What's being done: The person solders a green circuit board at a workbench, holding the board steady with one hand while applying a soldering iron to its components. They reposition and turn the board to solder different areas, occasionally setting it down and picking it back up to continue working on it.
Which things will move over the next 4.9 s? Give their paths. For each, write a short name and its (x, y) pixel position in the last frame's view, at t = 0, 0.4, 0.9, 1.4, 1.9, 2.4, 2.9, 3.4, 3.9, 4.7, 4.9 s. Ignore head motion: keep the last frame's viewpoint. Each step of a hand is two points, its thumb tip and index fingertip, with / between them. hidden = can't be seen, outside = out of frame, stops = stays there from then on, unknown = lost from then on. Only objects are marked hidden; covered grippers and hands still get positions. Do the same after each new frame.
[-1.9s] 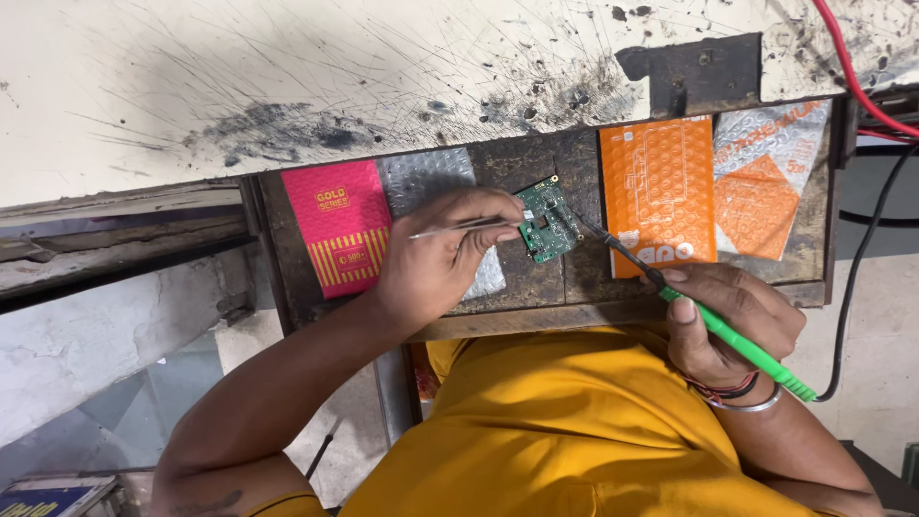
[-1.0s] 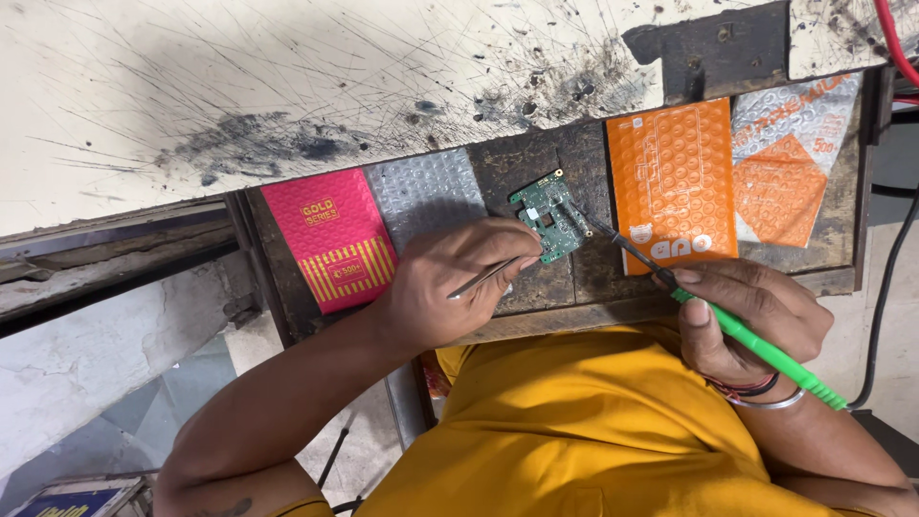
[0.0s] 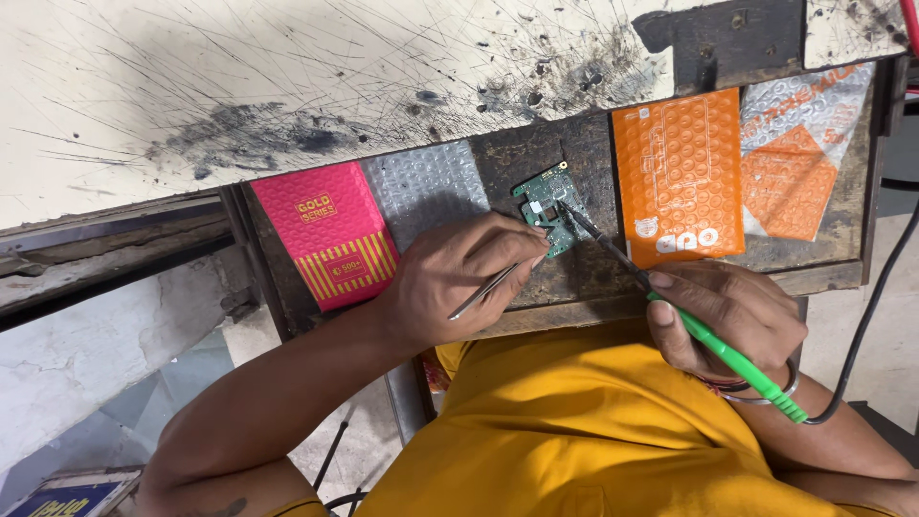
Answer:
green-handled soldering iron: (678, 310) (668, 310) (664, 309) (660, 309) (663, 309) (662, 309) (665, 308) (663, 308) (663, 309) (640, 312) (642, 298)
right hand: (656, 290)/(667, 275) (646, 289)/(654, 276) (643, 288)/(649, 276) (640, 290)/(646, 277) (642, 287)/(650, 275) (643, 286)/(649, 272) (645, 285)/(652, 271) (643, 287)/(649, 272) (643, 286)/(648, 270) (624, 297)/(624, 287) (627, 289)/(625, 289)

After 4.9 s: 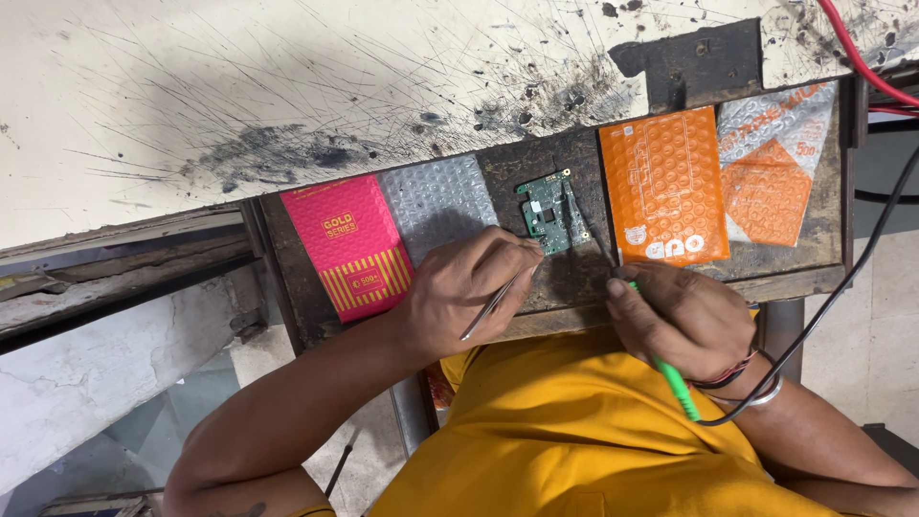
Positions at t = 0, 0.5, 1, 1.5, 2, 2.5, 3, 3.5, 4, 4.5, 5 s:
green circuit board: (553, 214) (554, 214) (554, 214) (554, 214) (554, 214) (554, 214) (554, 214) (554, 214) (554, 214) (554, 214) (568, 233)
green-handled soldering iron: (632, 297) (638, 309) (647, 313) (661, 322) (661, 322) (659, 322) (661, 321) (662, 327) (717, 322) (722, 331) (763, 323)
metal tweezers: (494, 302) (493, 299) (495, 299) (485, 279) (485, 284) (485, 284) (485, 282) (486, 281) (440, 262) (431, 275) (431, 275)
left hand: (530, 270)/(525, 262) (532, 269)/(525, 261) (532, 269)/(525, 264) (523, 258)/(517, 251) (525, 257)/(520, 252) (523, 257)/(519, 252) (524, 258)/(520, 250) (526, 257)/(522, 249) (506, 243)/(492, 224) (484, 278)/(455, 225) (550, 261)/(587, 193)
right hand: (618, 290)/(615, 289) (623, 289)/(622, 281) (631, 294)/(632, 281) (640, 301)/(643, 284) (639, 301)/(641, 288) (638, 300)/(643, 292) (638, 303)/(648, 291) (637, 307)/(636, 294) (704, 309)/(704, 290) (713, 316)/(715, 296) (775, 328)/(765, 295)

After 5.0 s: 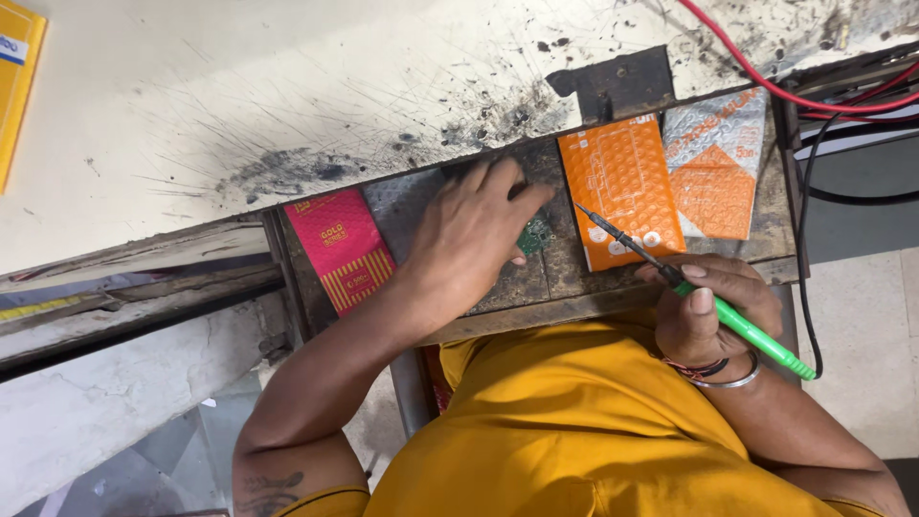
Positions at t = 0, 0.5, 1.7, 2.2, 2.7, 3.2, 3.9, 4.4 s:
green circuit board: (534, 230) (504, 186) (518, 187) stops
green-handled soldering iron: (692, 292) (709, 276) (631, 263) (631, 265) (628, 267) (628, 266) (632, 268) (640, 272)
left hand: (510, 249)/(537, 188) (514, 200)/(514, 186) (513, 190)/(497, 158) (515, 194)/(504, 161) stops
right hand: (700, 294)/(694, 268) (731, 283)/(727, 260) (627, 261)/(631, 243) (623, 265)/(631, 244) (625, 260)/(629, 242) (622, 261)/(627, 241) (625, 262)/(628, 242) (634, 262)/(640, 247)

